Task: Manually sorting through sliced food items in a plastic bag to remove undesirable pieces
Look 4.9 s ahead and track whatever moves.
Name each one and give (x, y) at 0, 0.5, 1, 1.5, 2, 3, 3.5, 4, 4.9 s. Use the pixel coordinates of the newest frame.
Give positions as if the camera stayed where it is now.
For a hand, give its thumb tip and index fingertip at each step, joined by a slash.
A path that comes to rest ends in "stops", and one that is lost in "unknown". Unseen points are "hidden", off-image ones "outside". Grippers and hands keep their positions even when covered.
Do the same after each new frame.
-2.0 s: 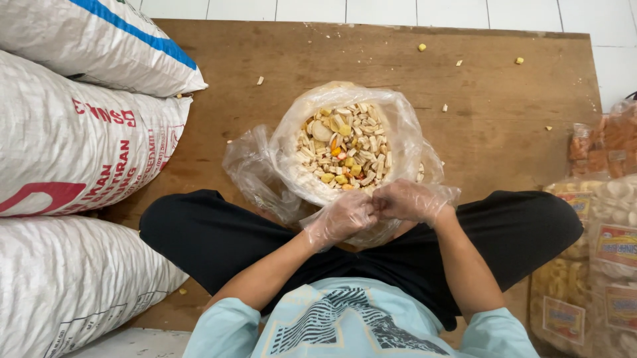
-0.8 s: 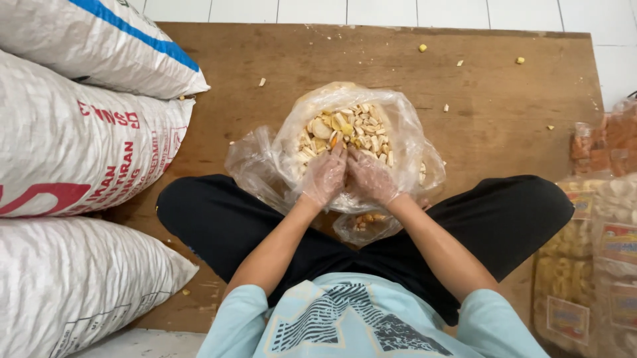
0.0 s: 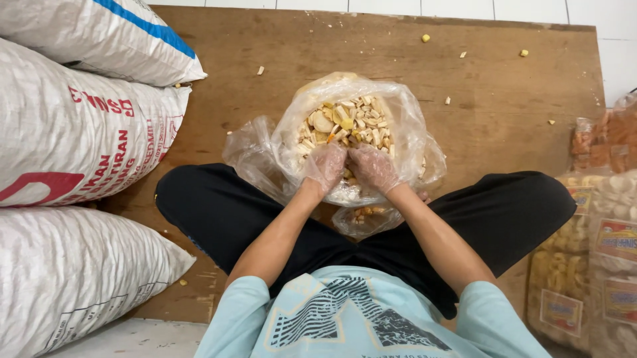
orange snack piece: hidden hidden hidden hidden hidden hidden (341, 140) (354, 146) (374, 203)
left hand: (338, 163)/(339, 165) (341, 139)/(337, 138) (334, 152)/(330, 153) (331, 162)/(330, 170) (335, 158)/(328, 165) (337, 152)/(337, 153) (337, 143)/(339, 141) (351, 149)/(354, 147) (374, 204)/(367, 197)
right hand: (349, 164)/(347, 154) (356, 140)/(359, 134) (345, 174)/(344, 159) (352, 163)/(363, 160) (345, 163)/(342, 158) (352, 157)/(352, 158) (357, 147)/(353, 141) (361, 148)/(362, 146) (373, 199)/(375, 194)

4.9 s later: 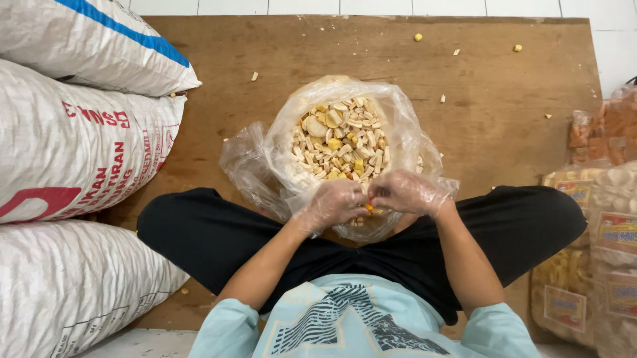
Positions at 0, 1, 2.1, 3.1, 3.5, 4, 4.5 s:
left hand: (371, 208)/(363, 201) (361, 190)/(355, 188) (338, 176)/(337, 181) (341, 180)/(341, 181) (342, 180)/(344, 179) (341, 178)/(342, 176) (350, 167)/(350, 143)
right hand: (369, 203)/(371, 198) (368, 192)/(370, 188) (349, 180)/(351, 175) (350, 177)/(352, 176) (351, 183)/(353, 177) (352, 177)/(352, 174) (347, 160)/(344, 137)

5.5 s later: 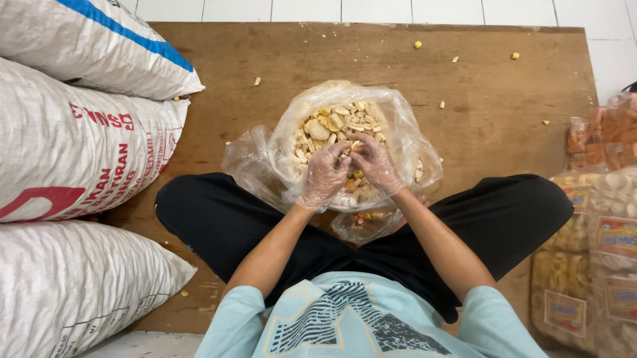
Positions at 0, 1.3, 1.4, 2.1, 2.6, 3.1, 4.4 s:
pale cream snack slice: (352, 147) (347, 149) (348, 149) (347, 150) (349, 151) (375, 147) hidden
left hand: (351, 158)/(353, 145) (346, 152)/(343, 137) (345, 152)/(339, 134) (346, 152)/(343, 140) (349, 155)/(348, 145) (379, 151)/(377, 143) (334, 157)/(333, 152)
right hand: (345, 157)/(345, 134) (339, 156)/(343, 147) (341, 156)/(344, 147) (348, 156)/(345, 149) (349, 156)/(345, 146) (375, 150)/(376, 138) (351, 154)/(350, 139)

